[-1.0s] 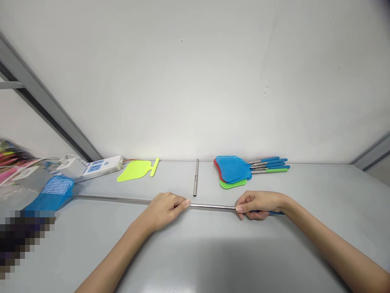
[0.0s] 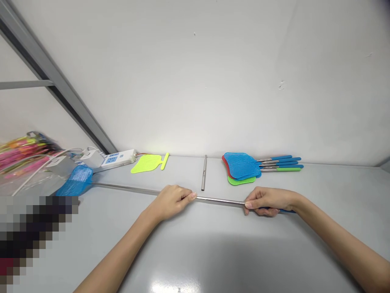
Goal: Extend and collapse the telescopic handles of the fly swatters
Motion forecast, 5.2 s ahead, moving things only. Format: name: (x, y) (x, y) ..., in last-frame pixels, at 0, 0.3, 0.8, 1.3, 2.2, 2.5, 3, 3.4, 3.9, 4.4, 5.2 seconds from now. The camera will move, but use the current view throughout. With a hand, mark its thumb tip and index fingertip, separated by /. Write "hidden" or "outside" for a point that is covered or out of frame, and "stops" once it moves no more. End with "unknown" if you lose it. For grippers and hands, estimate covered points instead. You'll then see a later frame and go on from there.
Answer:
blue telescopic fly swatter: (77, 181) (74, 178) (64, 178) (55, 176) (65, 175) (64, 175) (65, 174) (64, 173) (65, 174) (69, 173) (60, 175)
left hand: (196, 195)/(182, 205) (196, 194)/(184, 205) (193, 194)/(183, 203) (191, 193)/(182, 200) (187, 191)/(179, 199) (186, 191)/(177, 198) (186, 190)/(177, 198) (185, 190)/(176, 198) (184, 190)/(176, 198) (184, 190)/(177, 197) (185, 191)/(170, 197)
right hand: (248, 207)/(250, 217) (249, 207)/(246, 215) (252, 206)/(249, 215) (252, 207)/(248, 214) (253, 205)/(248, 212) (253, 205)/(248, 211) (255, 203)/(250, 212) (255, 203)/(250, 212) (256, 204)/(252, 212) (257, 203)/(252, 211) (257, 204)/(262, 215)

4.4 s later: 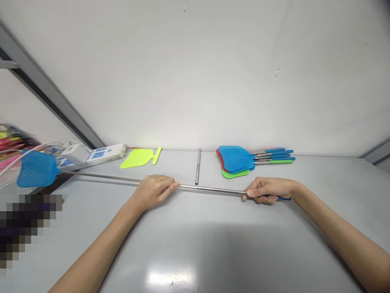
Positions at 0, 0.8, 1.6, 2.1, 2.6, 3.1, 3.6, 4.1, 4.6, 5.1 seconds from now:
blue telescopic fly swatter: (38, 169) (27, 172) (51, 181) (55, 177) (46, 176) (46, 179) (80, 192) (114, 191) (118, 187) (135, 210)
left hand: (176, 184)/(169, 192) (177, 185)/(161, 193) (190, 190)/(175, 198) (185, 184)/(174, 194) (181, 183)/(172, 192) (175, 182)/(166, 191) (197, 198)/(189, 201) (194, 195)/(187, 194) (184, 192)/(176, 197) (202, 210)/(191, 218)
right hand: (249, 195)/(244, 203) (249, 196)/(254, 207) (240, 190)/(242, 203) (244, 187)/(247, 196) (247, 186)/(252, 198) (255, 184)/(261, 195) (242, 203)/(242, 210) (243, 199)/(243, 210) (247, 196)/(249, 208) (230, 214)/(239, 224)

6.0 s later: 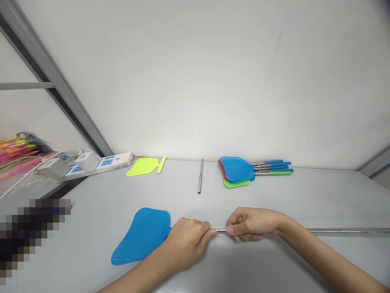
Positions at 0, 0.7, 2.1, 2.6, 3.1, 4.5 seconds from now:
blue telescopic fly swatter: (144, 235) (147, 228) (162, 223) (163, 218) (159, 211) (160, 219)
left hand: (214, 230)/(204, 241) (216, 229)/(201, 242) (219, 236)/(204, 241) (218, 232)/(203, 241) (210, 224)/(198, 231) (211, 228)/(198, 236)
right hand: (226, 233)/(240, 242) (223, 231)/(232, 244) (227, 235)/(238, 251) (226, 233)/(231, 249) (236, 233)/(243, 244) (232, 231)/(240, 244)

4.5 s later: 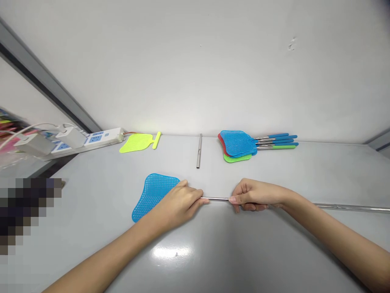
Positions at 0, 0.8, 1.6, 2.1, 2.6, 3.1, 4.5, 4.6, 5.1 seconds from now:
blue telescopic fly swatter: (155, 194) (154, 199) (152, 197) (152, 189) (156, 178) (158, 181) (157, 186) (157, 185) (148, 177)
left hand: (208, 201)/(195, 208) (212, 205)/(198, 214) (213, 205)/(198, 213) (206, 196)/(203, 201) (202, 193)/(195, 194) (203, 192)/(194, 197) (204, 199)/(191, 205) (203, 198)/(190, 204) (193, 186)/(180, 192)
right hand: (230, 203)/(238, 214) (229, 208)/(239, 219) (227, 207)/(232, 220) (228, 200)/(231, 216) (235, 194)/(234, 202) (248, 197)/(256, 203) (237, 196)/(242, 210) (238, 199)/(241, 206) (245, 183)/(252, 185)

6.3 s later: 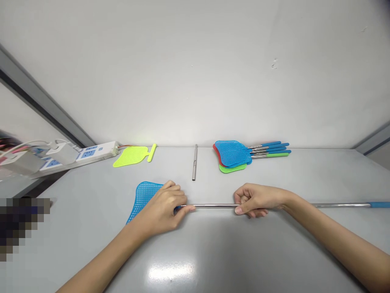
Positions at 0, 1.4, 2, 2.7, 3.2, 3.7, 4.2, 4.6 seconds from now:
blue telescopic fly swatter: (144, 197) (145, 202) (142, 204) (146, 206) (146, 209) (149, 211) stops
left hand: (194, 208)/(181, 215) (197, 211)/(183, 220) (196, 210)/(183, 217) (201, 214)/(185, 222) (201, 215)/(202, 207) (207, 223)/(204, 223) (204, 217)/(200, 221) (204, 216)/(200, 220)
right hand: (238, 214)/(244, 212) (235, 214)/(241, 216) (232, 202)/(244, 213) (233, 218)/(236, 218) (230, 210)/(238, 217) (227, 217)/(241, 233) (231, 217)/(237, 215) (230, 216)/(236, 215)

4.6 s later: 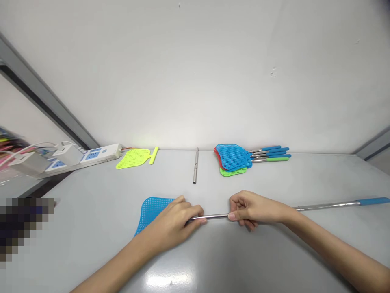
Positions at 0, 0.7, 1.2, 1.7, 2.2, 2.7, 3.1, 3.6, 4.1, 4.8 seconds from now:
blue telescopic fly swatter: (153, 212) (155, 212) (155, 209) (154, 213) (157, 219) (155, 212) (149, 205) (146, 208) stops
left hand: (204, 220)/(200, 223) (209, 228)/(206, 227) (206, 223)/(204, 223) (206, 226)/(207, 222) (213, 235)/(210, 235) (209, 230)/(207, 227) (200, 218)/(198, 215) (200, 231)/(199, 212) (202, 224)/(194, 220) (205, 222)/(196, 225)
right hand: (230, 220)/(237, 219) (230, 226)/(241, 240) (234, 223)/(240, 226) (229, 220)/(239, 232) (230, 232)/(240, 243) (222, 221)/(229, 239) (232, 216)/(239, 222) (227, 219)/(241, 232) (226, 220)/(240, 234) (227, 215)/(234, 235)

